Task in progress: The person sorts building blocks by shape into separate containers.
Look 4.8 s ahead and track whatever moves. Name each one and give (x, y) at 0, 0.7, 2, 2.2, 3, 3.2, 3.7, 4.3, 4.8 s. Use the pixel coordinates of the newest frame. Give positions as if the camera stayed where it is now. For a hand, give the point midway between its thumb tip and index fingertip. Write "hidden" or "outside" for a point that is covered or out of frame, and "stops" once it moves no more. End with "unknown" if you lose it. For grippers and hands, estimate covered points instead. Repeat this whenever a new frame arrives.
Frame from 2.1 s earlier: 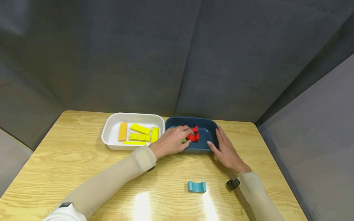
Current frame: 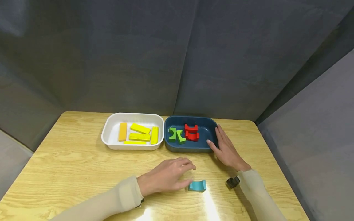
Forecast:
teal arch block: (197, 186) (197, 186) (198, 186) (198, 185) (198, 173) (198, 168) (199, 154) (195, 139) (195, 137)
left hand: (199, 173) (198, 184) (199, 183) (199, 182) (199, 173) (199, 168) (199, 154) (196, 140) (196, 138)

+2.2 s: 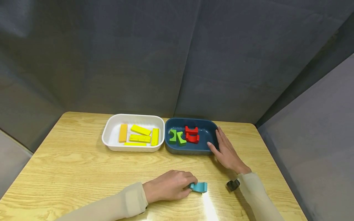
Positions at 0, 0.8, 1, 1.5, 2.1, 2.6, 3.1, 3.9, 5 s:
teal arch block: (199, 187) (199, 175) (199, 170) (199, 156) (195, 140) (195, 139) (195, 140) (195, 146) (195, 146)
left hand: (199, 184) (199, 175) (199, 170) (199, 156) (197, 142) (197, 140) (198, 140) (196, 141) (182, 153)

